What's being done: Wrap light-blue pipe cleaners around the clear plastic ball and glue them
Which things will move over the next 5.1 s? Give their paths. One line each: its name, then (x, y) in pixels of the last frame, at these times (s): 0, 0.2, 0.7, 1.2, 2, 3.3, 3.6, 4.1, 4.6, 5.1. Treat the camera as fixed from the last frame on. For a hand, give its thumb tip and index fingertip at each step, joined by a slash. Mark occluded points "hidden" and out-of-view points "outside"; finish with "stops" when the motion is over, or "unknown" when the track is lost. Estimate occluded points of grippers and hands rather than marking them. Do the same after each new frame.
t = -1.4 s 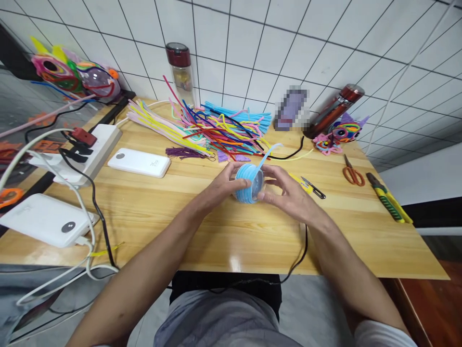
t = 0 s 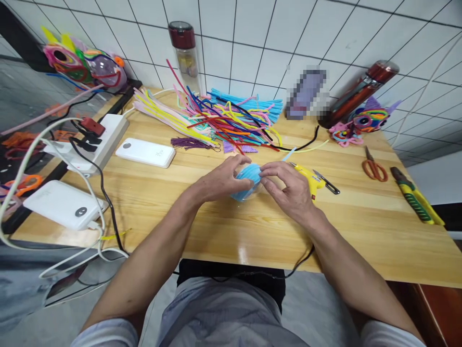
left hand: (253, 185)/(251, 167) (256, 185)/(254, 167) (256, 185)/(256, 168) (255, 184)/(254, 166) (254, 186)/(254, 168) (255, 182)/(251, 167) (255, 182)/(252, 169) (256, 181)/(250, 166) (254, 174)/(246, 167) (255, 173)/(246, 167)
right hand: (262, 179)/(258, 178) (263, 179)/(260, 179) (264, 179)/(261, 180) (264, 178)/(261, 180) (264, 179)/(260, 180) (254, 194)/(261, 176) (255, 191)/(261, 176) (255, 200)/(260, 187) (254, 197)/(251, 187) (255, 196)/(250, 190)

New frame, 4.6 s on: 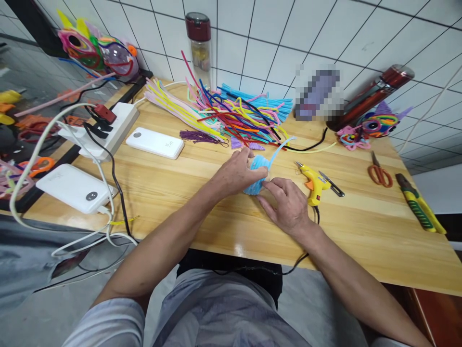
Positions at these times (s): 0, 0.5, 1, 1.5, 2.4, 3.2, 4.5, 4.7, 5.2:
right hand: (260, 193)/(260, 183) (262, 192)/(258, 185) (262, 192)/(258, 186) (263, 193)/(260, 188) (275, 177)/(267, 171) (274, 177)/(267, 169) (254, 198)/(266, 164) stops

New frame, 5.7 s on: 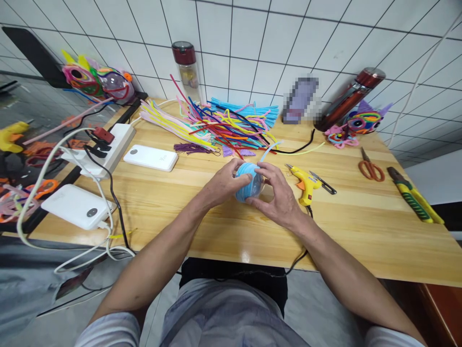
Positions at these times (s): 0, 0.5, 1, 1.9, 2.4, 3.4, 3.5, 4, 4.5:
clear plastic ball wrapped in light-blue pipe cleaners: (248, 182) (248, 183) (254, 183) (259, 184) (259, 183) (256, 179) stops
left hand: (250, 176)/(248, 171) (250, 178)/(247, 172) (252, 173)/(251, 169) (254, 174)/(255, 167) (253, 170)/(254, 166) (250, 165)/(251, 162) stops
right hand: (245, 200)/(252, 171) (245, 201)/(251, 172) (248, 199)/(254, 167) (251, 197)/(257, 170) (250, 195)/(254, 169) (249, 189)/(252, 161) (249, 190)/(254, 160) (249, 193)/(258, 157) (248, 196)/(268, 151)

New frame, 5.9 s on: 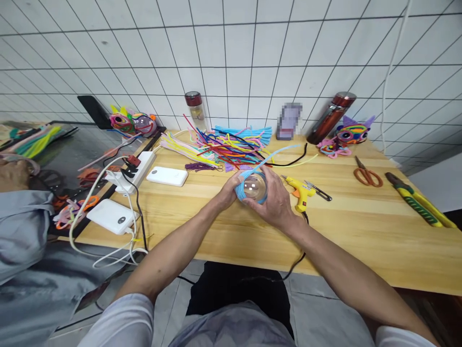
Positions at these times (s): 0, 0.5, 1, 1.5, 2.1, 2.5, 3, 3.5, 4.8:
clear plastic ball wrapped in light-blue pipe cleaners: (251, 187) (252, 188) (237, 175) (268, 158) (256, 142) (254, 142) (254, 146) (255, 148) (254, 151)
left hand: (244, 176)/(253, 173) (243, 181)/(249, 172) (237, 192)/(236, 139) (262, 147)/(266, 114) (254, 129)/(260, 128) (250, 129)/(257, 131) (253, 131)/(259, 136) (255, 132)/(261, 136) (259, 134)/(261, 139)

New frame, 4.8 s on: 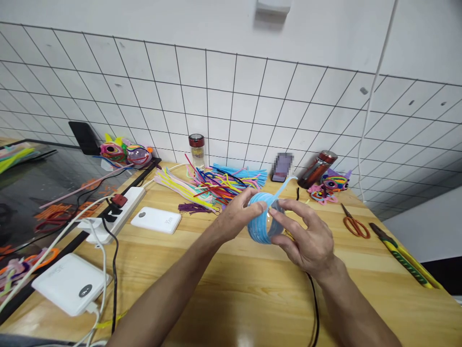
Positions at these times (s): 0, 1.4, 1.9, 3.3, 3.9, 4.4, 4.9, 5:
clear plastic ball wrapped in light-blue pipe cleaners: (265, 218) (259, 211) (260, 213) (266, 214) (271, 218) (273, 223) stops
left hand: (272, 204)/(268, 199) (261, 194)/(258, 194) (262, 196)/(260, 196) (268, 199)/(263, 198) (271, 205)/(269, 202) (277, 212)/(271, 205) stops
right hand: (273, 236)/(269, 210) (268, 224)/(265, 206) (284, 227)/(266, 205) (303, 220)/(303, 226) (313, 226)/(310, 229) (278, 242)/(276, 217) (286, 248)/(283, 218) (287, 248)/(284, 218)

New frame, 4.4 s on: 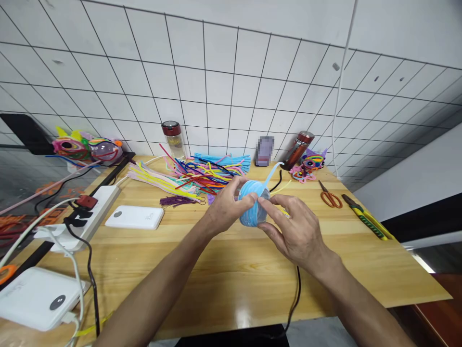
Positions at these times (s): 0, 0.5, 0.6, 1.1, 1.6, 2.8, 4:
clear plastic ball wrapped in light-blue pipe cleaners: (253, 203) (254, 204) (254, 205) (254, 205) (255, 206) (258, 211) (241, 191)
left hand: (257, 193)/(252, 187) (257, 193)/(253, 188) (257, 193)/(254, 188) (258, 195)/(253, 188) (258, 195)/(253, 189) (262, 198)/(256, 190) (241, 177)/(237, 178)
right hand: (260, 220)/(255, 197) (267, 225)/(262, 197) (267, 225)/(262, 198) (265, 226)/(260, 201) (280, 223)/(276, 205) (333, 235)/(329, 232) (265, 210)/(264, 209)

